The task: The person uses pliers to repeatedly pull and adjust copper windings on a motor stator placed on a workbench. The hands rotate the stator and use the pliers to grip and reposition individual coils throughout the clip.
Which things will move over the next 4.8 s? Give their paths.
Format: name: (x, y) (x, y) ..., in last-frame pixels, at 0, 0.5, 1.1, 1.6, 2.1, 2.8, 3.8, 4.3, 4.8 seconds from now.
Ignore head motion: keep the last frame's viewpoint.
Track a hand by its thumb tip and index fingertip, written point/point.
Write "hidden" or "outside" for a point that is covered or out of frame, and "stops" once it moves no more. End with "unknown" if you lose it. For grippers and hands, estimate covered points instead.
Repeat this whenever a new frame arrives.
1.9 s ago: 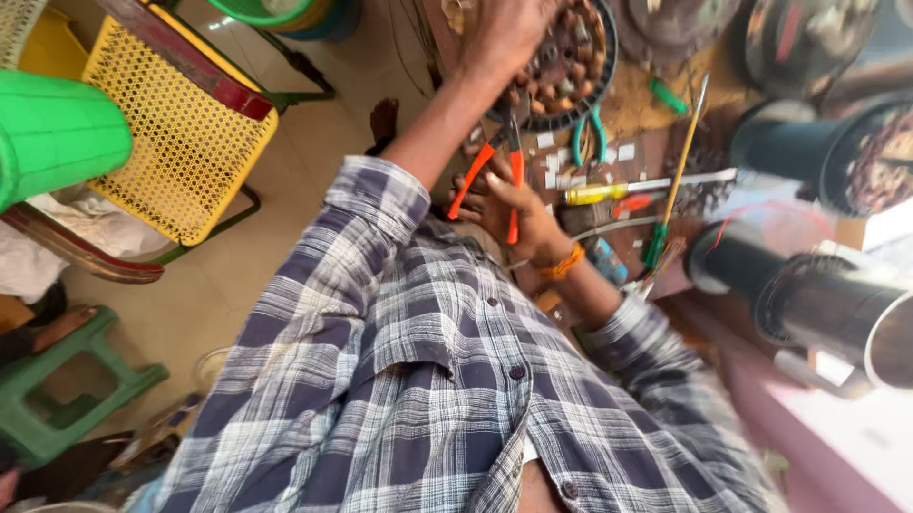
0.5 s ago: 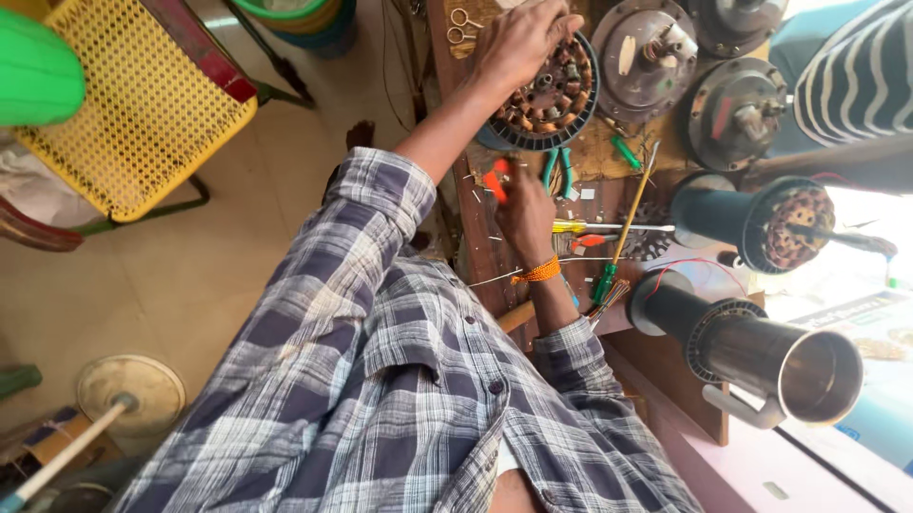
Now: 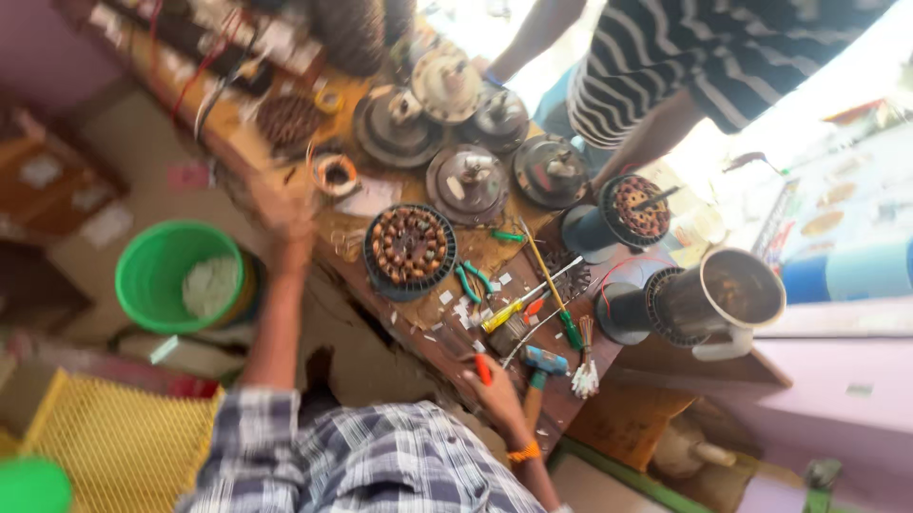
orange-handled cutting pliers: (476, 362) (500, 359) (435, 418) (447, 403) (410, 345) (413, 350) (400, 329) (399, 335) (399, 343)
motor stator with copper windings: (409, 244) (409, 244) (409, 244) (409, 244) (409, 244) (409, 244) (403, 259) (407, 268) (413, 269)
left hand: (293, 194)/(274, 164) outside outside (22, 134)/outside (376, 387)/(409, 377) (370, 293)/(365, 297) (412, 280)/(435, 231) (447, 222)/(447, 224) unknown
right hand: (465, 372)/(466, 361) (468, 350)/(474, 339) (405, 411)/(412, 403) (419, 396)/(423, 386) (412, 374)/(438, 353) (431, 368)/(432, 350) (422, 340)/(413, 336) (420, 342)/(413, 352) (419, 350)/(421, 356)

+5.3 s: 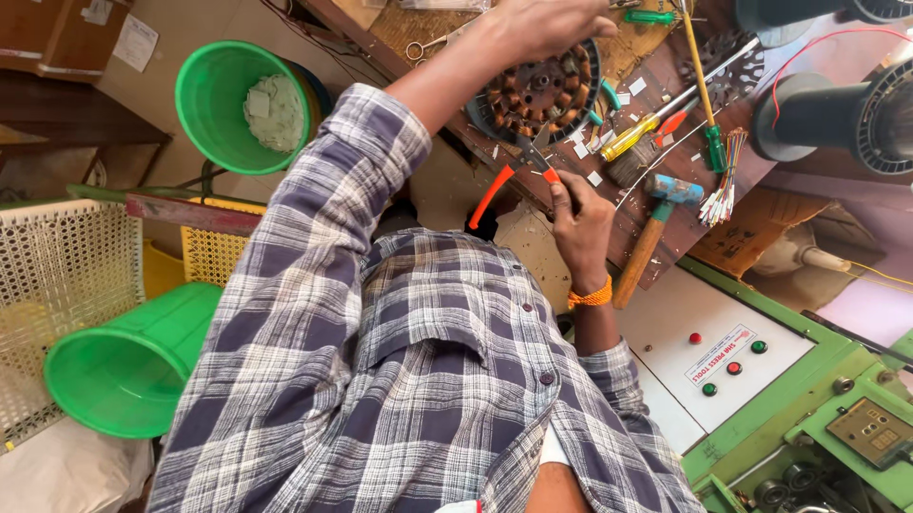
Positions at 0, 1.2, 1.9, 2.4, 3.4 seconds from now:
orange-handled cutting pliers: (528, 168) (531, 166) (540, 156) (538, 158) (516, 150)
motor stator with copper windings: (539, 80) (557, 73) (557, 73) (557, 73) (520, 52)
right hand: (555, 184)/(556, 174) (568, 185)/(552, 172) (553, 183)/(517, 171) (533, 177)/(506, 186) (507, 173)/(507, 164)

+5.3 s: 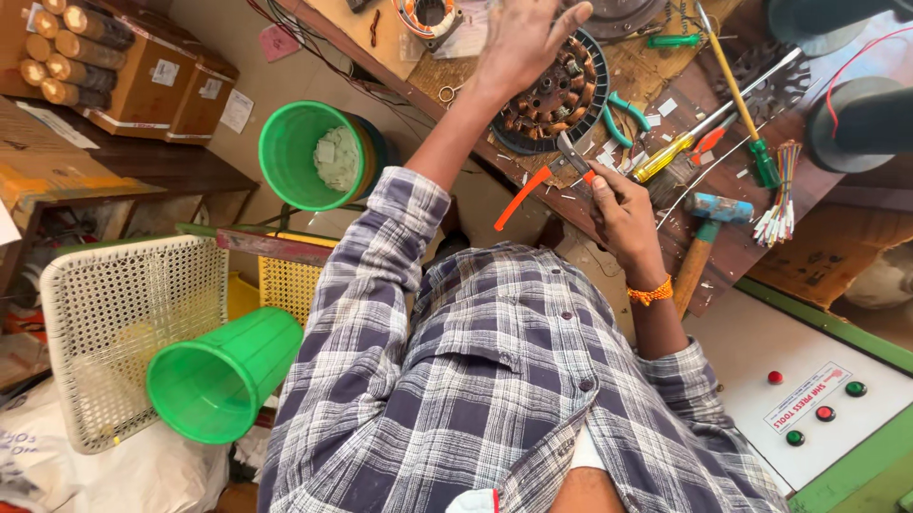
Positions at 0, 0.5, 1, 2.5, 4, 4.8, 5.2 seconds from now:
orange-handled cutting pliers: (566, 171) (562, 185) (562, 174) (560, 188) (573, 164) (543, 167) (534, 172)
motor stator with copper windings: hidden hidden (546, 98) (563, 104) (563, 76) stops
right hand: (597, 181)/(585, 167) (589, 192)/(584, 181) (585, 180)/(586, 165) (582, 187)/(581, 180) (603, 188)/(584, 165) (551, 173)/(515, 187) (528, 192)/(509, 199)

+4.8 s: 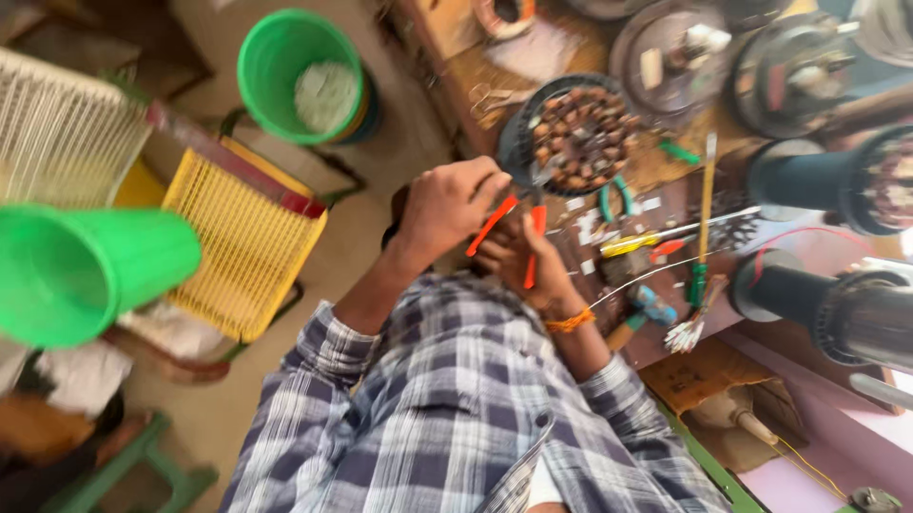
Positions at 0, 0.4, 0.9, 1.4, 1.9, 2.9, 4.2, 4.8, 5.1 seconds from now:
orange-handled cutting pliers: (524, 208) (513, 208) (509, 210) (517, 220) (540, 216) (552, 287) (560, 267) (605, 254) (601, 269)
left hand: (506, 175)/(496, 181) (634, 97)/(631, 75) (607, 104)/(605, 85) (516, 286)/(500, 202) (485, 210)/(486, 171) (539, 167)/(548, 150) (566, 203)/(587, 163) (580, 243)/(563, 275) (556, 242)/(530, 270)
right hand: (529, 218)/(489, 214) (500, 224)/(478, 222) (512, 222)/(468, 219) (496, 234)/(483, 236) (528, 228)/(541, 218) (534, 292)/(530, 285) (555, 270)/(550, 266) (620, 267)/(595, 266) (613, 291)/(608, 282)

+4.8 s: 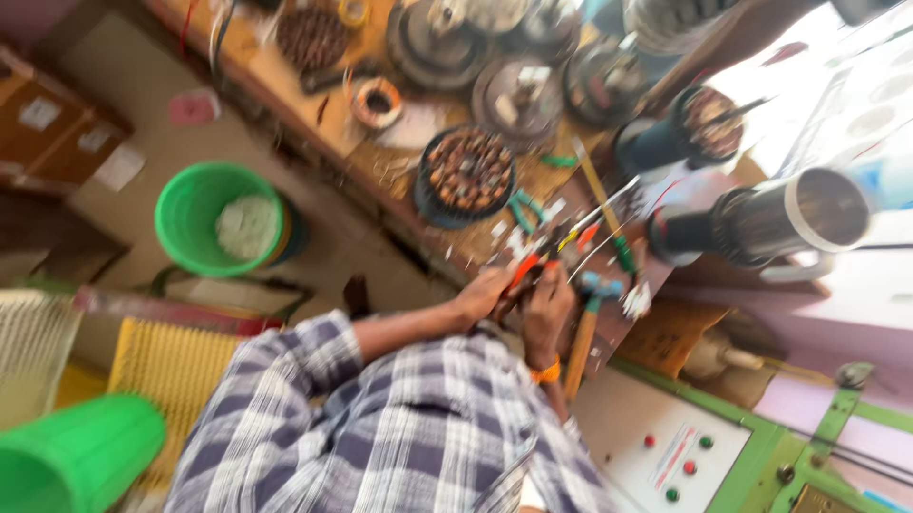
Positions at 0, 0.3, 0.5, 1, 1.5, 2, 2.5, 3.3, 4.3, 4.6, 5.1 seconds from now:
orange-handled cutting pliers: (538, 262) (540, 275) (544, 268) (465, 259) (461, 253) (455, 252) (448, 263) (444, 269) (436, 265) (452, 263) (461, 255)
motor stator with copper windings: (468, 170) (468, 170) (468, 170) (469, 179) (468, 179) (468, 187) (463, 187) (462, 191) (465, 198) (465, 189) (468, 187)
left hand: (515, 262)/(514, 295) (495, 269)/(485, 302) (491, 264)/(491, 298) (432, 187)/(426, 188) (448, 170)/(445, 170) (484, 141)/(470, 123) (474, 133)/(468, 135) (478, 155)/(462, 138) (483, 162)/(465, 139) (485, 152)/(467, 133) (489, 154)/(467, 135)
right hand: (552, 266)/(534, 275) (556, 288)/(549, 283) (558, 290)/(562, 267) (484, 277)/(482, 255) (481, 269)/(476, 251) (483, 269)/(466, 265) (473, 281)/(453, 298) (476, 281)/(452, 299) (448, 266)/(449, 262) (462, 272)/(473, 264) (475, 265)/(480, 243)

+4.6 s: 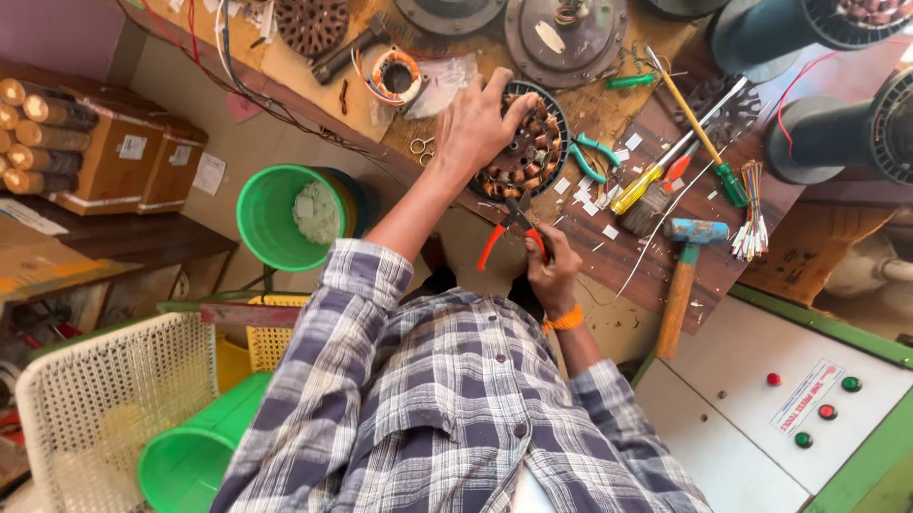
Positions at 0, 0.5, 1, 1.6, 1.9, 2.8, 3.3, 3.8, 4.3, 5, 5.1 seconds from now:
orange-handled cutting pliers: (515, 228) (521, 224) (524, 214) (536, 202) (538, 203) (530, 211) (521, 209) (528, 218) (551, 227) (601, 234) (618, 223)
motor stator with copper windings: (515, 145) (519, 141) (519, 136) (525, 130) (525, 130) (525, 130) (530, 125) (532, 120) (534, 116) (528, 135) (528, 135)
left hand: (532, 96)/(507, 75) (537, 96)/(509, 77) (513, 75)/(487, 70) (530, 264)/(527, 278) (531, 262)/(528, 272) (597, 278)/(505, 225) (500, 107)/(477, 86) unknown
right hand: (527, 236)/(538, 224) (539, 233)/(541, 207) (550, 221)/(530, 202) (570, 208)/(557, 195) (552, 225)/(533, 210) (528, 240)/(510, 230) (515, 243)/(502, 236) (518, 257)/(525, 249) (552, 233)/(545, 214) (629, 237)/(604, 240) (626, 228)/(607, 230)

